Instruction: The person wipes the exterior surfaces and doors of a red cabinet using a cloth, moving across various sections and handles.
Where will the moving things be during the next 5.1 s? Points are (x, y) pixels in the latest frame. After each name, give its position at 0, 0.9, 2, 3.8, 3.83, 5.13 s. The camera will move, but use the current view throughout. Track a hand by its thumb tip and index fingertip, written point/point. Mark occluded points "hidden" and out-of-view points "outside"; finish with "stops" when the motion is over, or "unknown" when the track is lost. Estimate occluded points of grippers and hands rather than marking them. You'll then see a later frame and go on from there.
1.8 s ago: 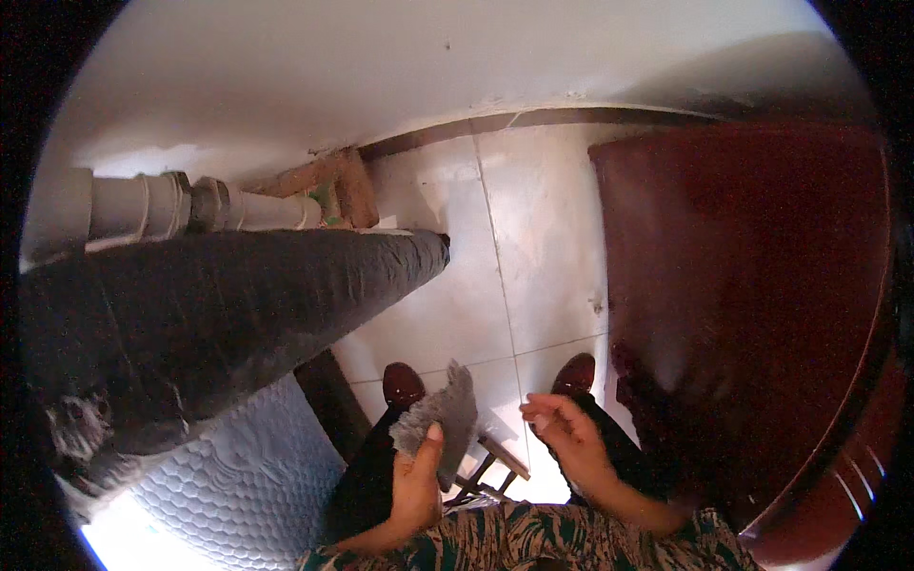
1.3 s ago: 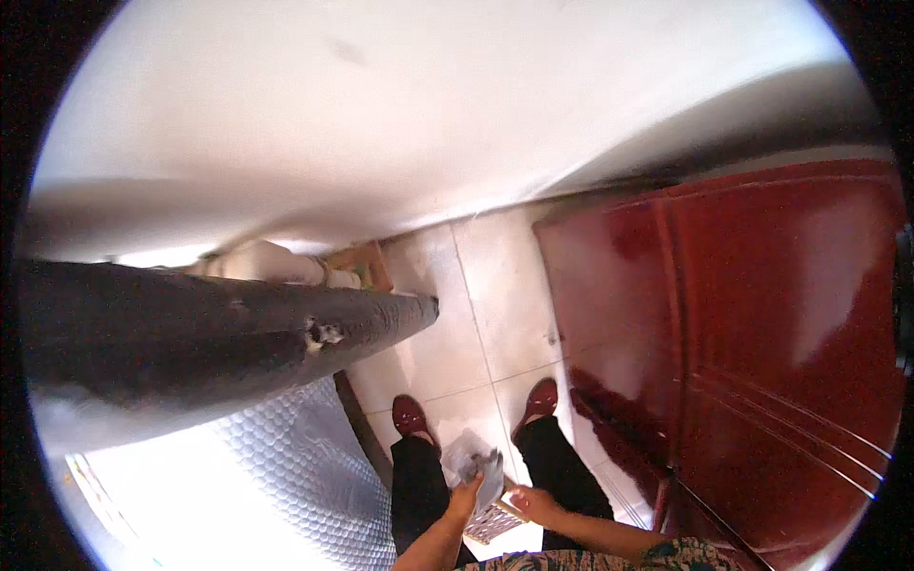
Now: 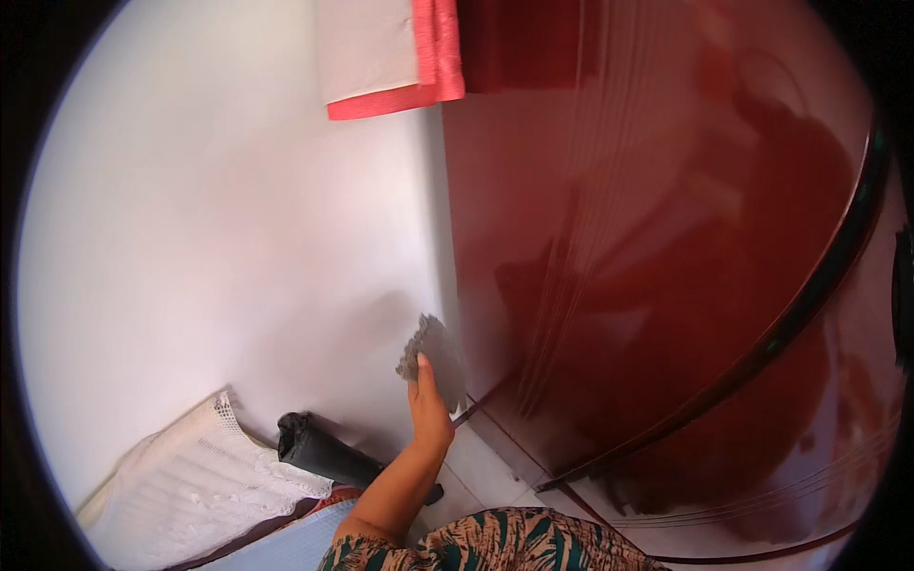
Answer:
gray cleaning cloth: (433, 358) (620, 385) (482, 121) (713, 205) (717, 197) hidden
left hand: (419, 356)/(433, 350) (624, 436)/(646, 392) (527, 157)/(485, 97) (701, 307)/(679, 179) (687, 306)/(666, 180) (577, 255)/(569, 189)
right hand: (575, 525)/(580, 533) (577, 541)/(578, 548) (582, 495)/(585, 496) (619, 316)/(700, 223) (620, 301)/(701, 209) unknown

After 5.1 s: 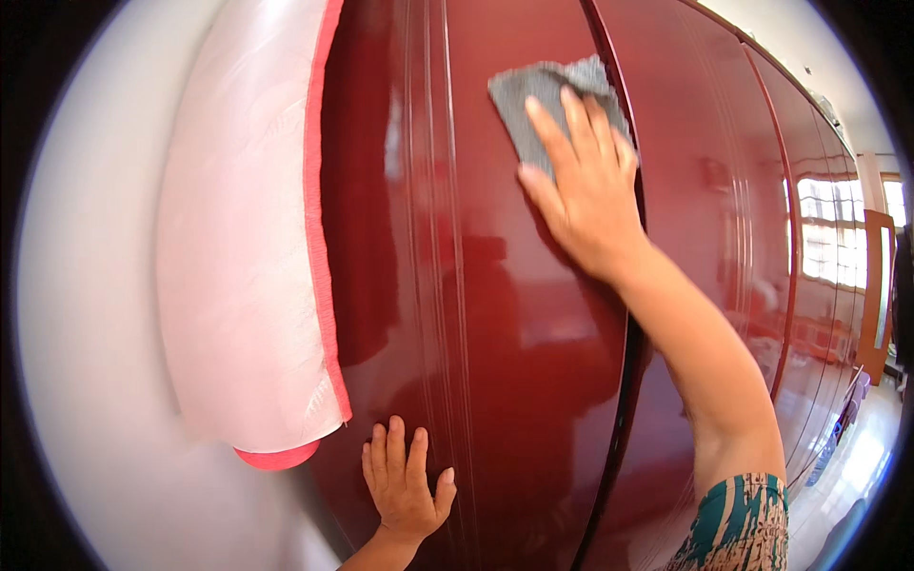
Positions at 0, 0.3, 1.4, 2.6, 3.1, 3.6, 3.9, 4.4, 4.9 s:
gray cleaning cloth: (557, 117) (461, 187) (558, 546) (503, 159) (506, 302) (505, 412) (573, 369) (562, 489) (573, 497)
left hand: (447, 472)/(415, 431) (443, 473)/(411, 433) (448, 467)/(407, 424) (477, 483)/(487, 470) (516, 486)/(527, 473) (529, 506)/(498, 493) (515, 529)/(489, 515) (590, 520)/(579, 498) (555, 505)/(558, 476)
right hand: (529, 181)/(532, 118) (455, 276)/(432, 210) (581, 565)/(565, 556) (493, 227)/(485, 157) (448, 183)/(450, 110) (518, 475)/(471, 450) (590, 432)/(567, 402) (595, 521)/(564, 510) (658, 499)/(638, 493)

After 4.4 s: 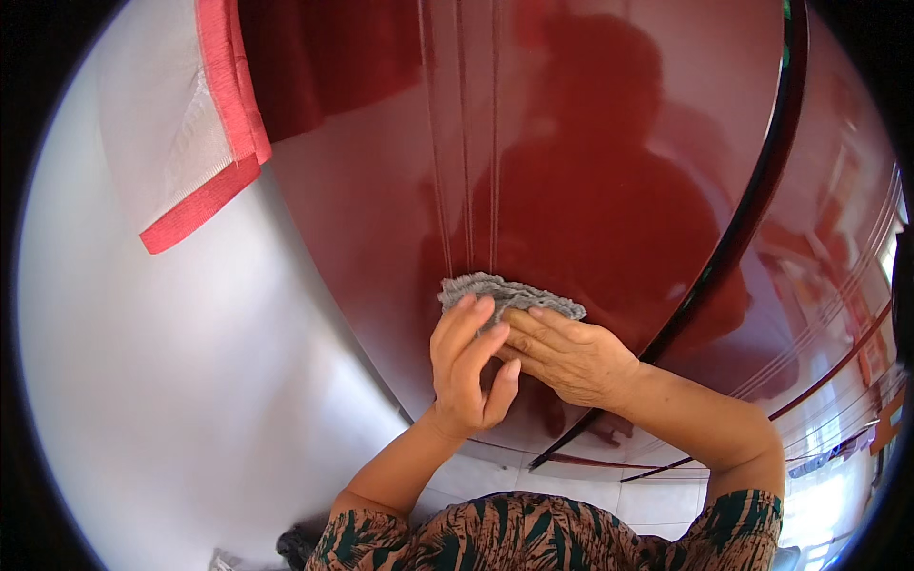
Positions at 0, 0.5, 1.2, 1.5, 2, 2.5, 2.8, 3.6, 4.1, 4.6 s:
gray cleaning cloth: (507, 301) (501, 316) (481, 310) (504, 309) (569, 379) (398, 259) (323, 150) (469, 332) (477, 376) (467, 414)
left hand: (507, 359)/(495, 320) (479, 317)/(482, 277) (512, 354)/(497, 324) (525, 316)/(450, 273) (598, 393)/(546, 357) (418, 250)/(335, 222) (325, 137)/(259, 129) (480, 327)/(409, 315) (499, 376)/(435, 361) (434, 404)/(443, 397)
right hand: (530, 363)/(497, 328) (607, 386)/(583, 359) (551, 377)/(522, 337) (617, 367)/(601, 323) (773, 302)/(816, 256) (769, 300)/(806, 251) (768, 299)/(803, 252) (774, 300)/(813, 254) (781, 306)/(820, 260) (780, 305)/(817, 259)

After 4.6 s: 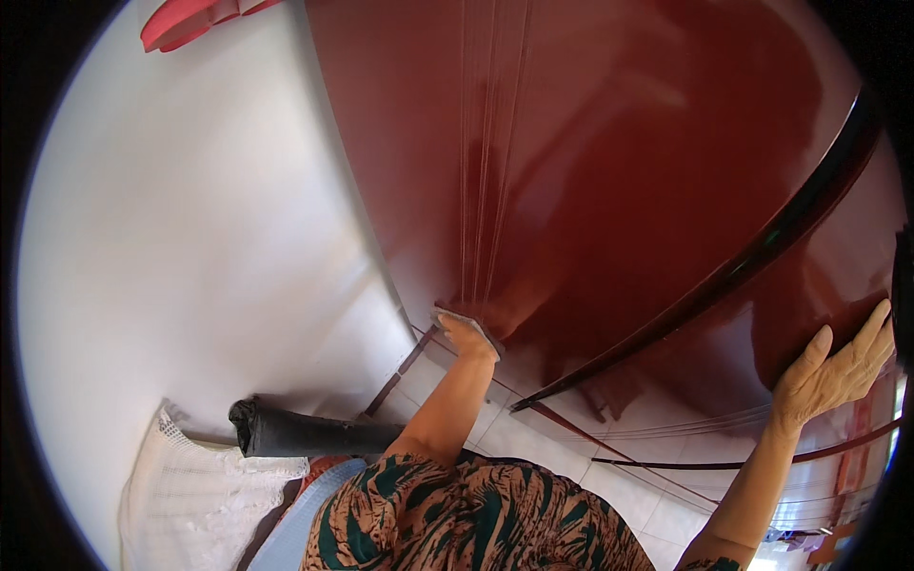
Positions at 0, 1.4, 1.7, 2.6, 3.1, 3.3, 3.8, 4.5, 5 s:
gray cleaning cloth: (470, 330) (432, 260) (448, 97) hidden hidden hidden hidden hidden hidden
left hand: (440, 308)/(452, 306) (410, 244)/(389, 239) (473, 93)/(381, 47) unknown
right hand: (832, 327)/(883, 295) (826, 338)/(884, 312) (818, 329)/(867, 296) (802, 318)/(853, 291) (799, 325)/(853, 302) (806, 333)/(858, 306) (793, 336)/(849, 308) (788, 339)/(843, 312) (793, 343)/(851, 316)

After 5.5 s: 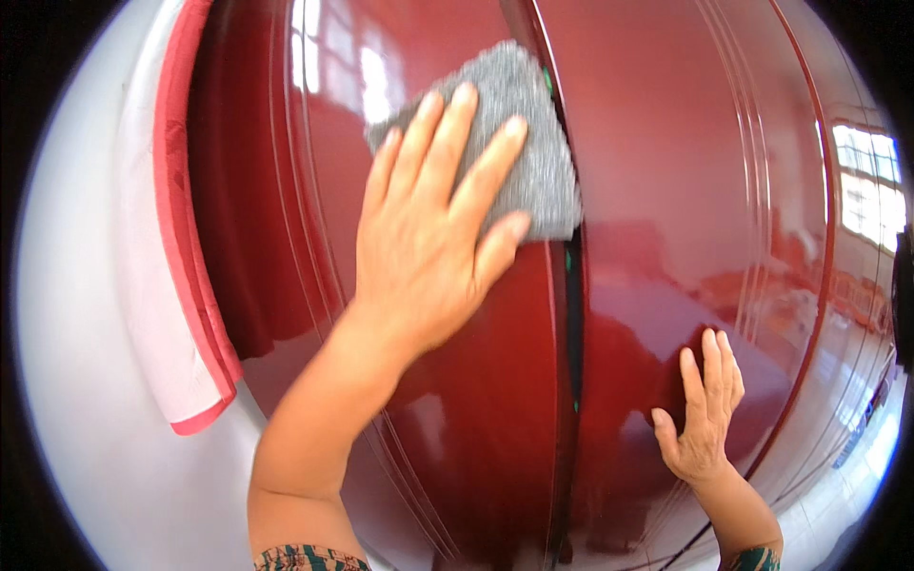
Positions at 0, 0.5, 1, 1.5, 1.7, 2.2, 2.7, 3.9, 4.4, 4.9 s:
gray cleaning cloth: (488, 150) (511, 384) (639, 396) (647, 399) (680, 388) (770, 380) (572, 393) (716, 237) (710, 262) (746, 138)
left hand: (522, 216)/(508, 131) (529, 435)/(495, 385) (624, 472)/(633, 421) (571, 474)/(573, 448) (508, 456)/(486, 422) unknown
right hand: (661, 412)/(688, 356) (557, 441)/(583, 399) (692, 417)/(705, 398) (610, 436)/(632, 384) (639, 424)/(676, 363) (745, 384)/(788, 352) (555, 446)/(542, 388) (689, 289)/(711, 197) (673, 314)/(709, 227) (714, 176)/(739, 96)

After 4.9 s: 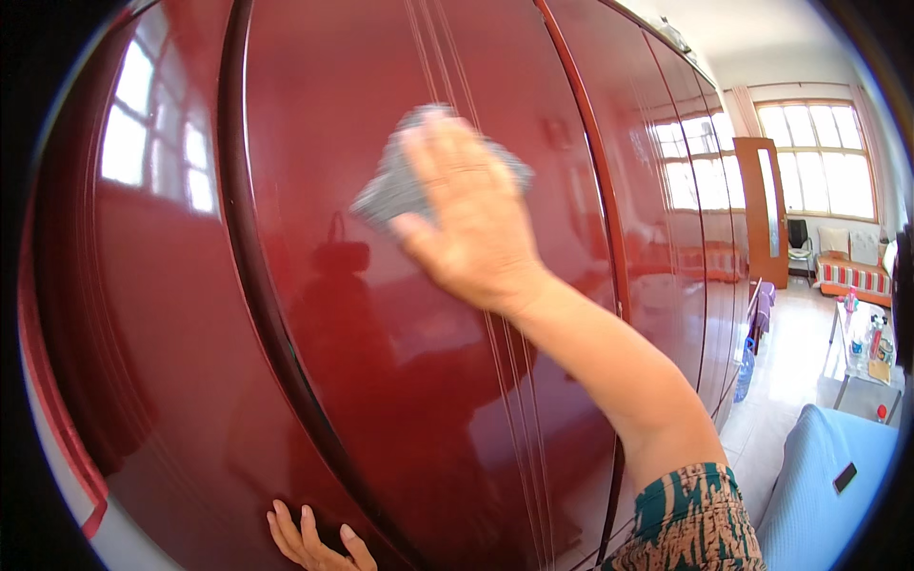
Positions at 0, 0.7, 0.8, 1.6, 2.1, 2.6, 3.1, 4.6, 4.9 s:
gray cleaning cloth: (436, 174) (314, 295) (292, 221) (427, 248) (442, 96) (563, 99) (330, 69) (486, 467) (431, 458)
left hand: (338, 530)/(300, 508) (348, 527)/(305, 511) (343, 528)/(300, 512) (344, 530)/(302, 513) (346, 531)/(305, 513) (350, 529)/(308, 513) (382, 539)/(345, 527) (273, 511)/(233, 480) (266, 508)/(226, 475)
right hand: (407, 223)/(423, 136) (306, 373)/(264, 281) (267, 302)/(243, 202) (394, 331)/(382, 236) (400, 131)/(429, 61) (527, 96)/(561, 66) (293, 112)/(307, 40) (451, 505)/(457, 458) (410, 503)/(391, 454)

